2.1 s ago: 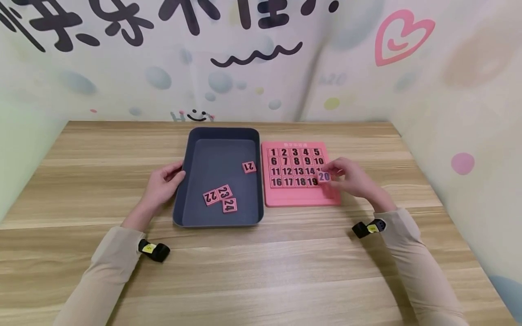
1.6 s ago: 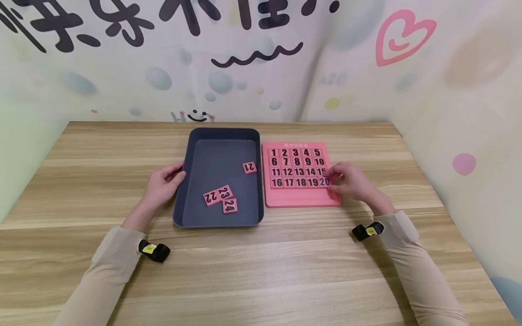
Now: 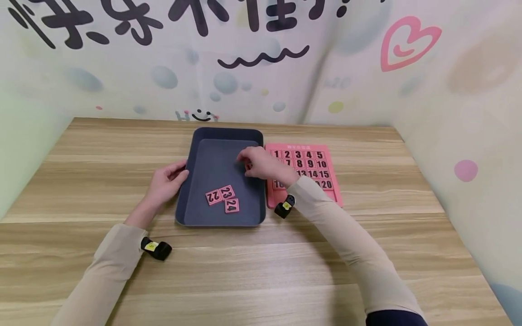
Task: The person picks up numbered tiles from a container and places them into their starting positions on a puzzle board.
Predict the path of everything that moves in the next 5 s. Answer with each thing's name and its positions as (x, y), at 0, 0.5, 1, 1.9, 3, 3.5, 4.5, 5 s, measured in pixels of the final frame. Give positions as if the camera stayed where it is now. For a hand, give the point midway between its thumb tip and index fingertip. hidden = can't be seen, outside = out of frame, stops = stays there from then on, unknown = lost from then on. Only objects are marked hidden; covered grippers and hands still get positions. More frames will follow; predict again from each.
pink number 21 tile: (248, 165) (244, 165) (236, 169) (240, 181) (239, 179) (249, 174) (285, 185) (287, 183)
right hand: (240, 167) (236, 170) (228, 175) (236, 181) (235, 181) (245, 176) (279, 189) (282, 186)

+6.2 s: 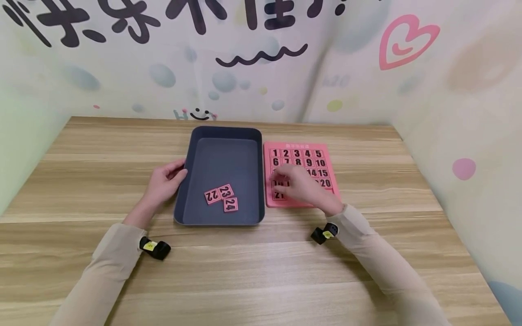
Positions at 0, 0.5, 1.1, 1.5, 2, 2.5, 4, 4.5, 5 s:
pink number 22 tile: (212, 196) (212, 196) (212, 196) (211, 197) (214, 192) (257, 176) (288, 180) stops
right hand: (269, 187) (230, 190) (210, 196) (208, 196) (211, 191) (254, 176) (286, 185) stops

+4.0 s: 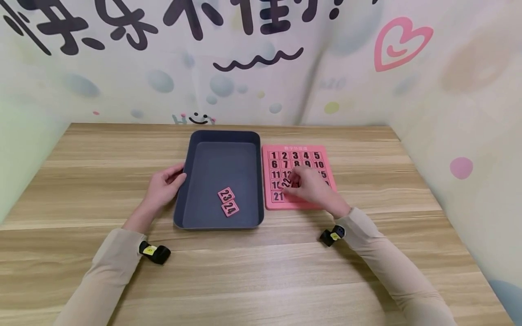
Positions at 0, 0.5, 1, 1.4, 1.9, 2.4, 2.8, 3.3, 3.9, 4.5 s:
pink number 22 tile: (287, 182) (286, 183) (285, 183) (293, 194) stops
right hand: (285, 187) (282, 184) (284, 185) (293, 197) (292, 198) (292, 198) (291, 195) (249, 178) (226, 190) (228, 191)

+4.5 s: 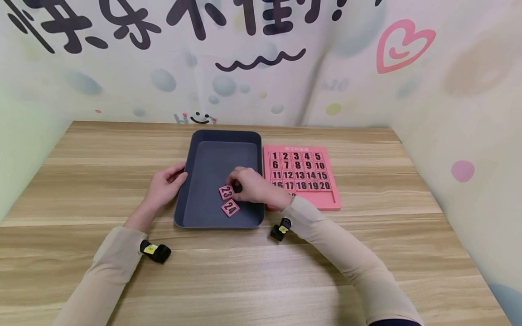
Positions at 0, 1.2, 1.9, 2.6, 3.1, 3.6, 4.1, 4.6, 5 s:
pink number 23 tile: (226, 192) (295, 179) (299, 181) (301, 183) (306, 195) stops
right hand: (229, 191) (298, 181) (297, 183) (297, 185) (304, 196) (301, 198) (290, 188) (242, 195) (228, 204)

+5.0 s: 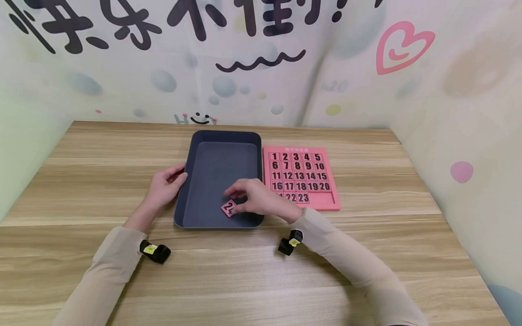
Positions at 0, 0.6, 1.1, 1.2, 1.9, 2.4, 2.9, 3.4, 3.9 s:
pink number 24 tile: (229, 208) (229, 209) (232, 200) (236, 197) (297, 184) (308, 186) (308, 187) (312, 187) (316, 197)
right hand: (227, 204) (228, 208) (232, 202) (236, 198) (295, 188) (307, 188) (305, 186) (308, 189) (315, 196)

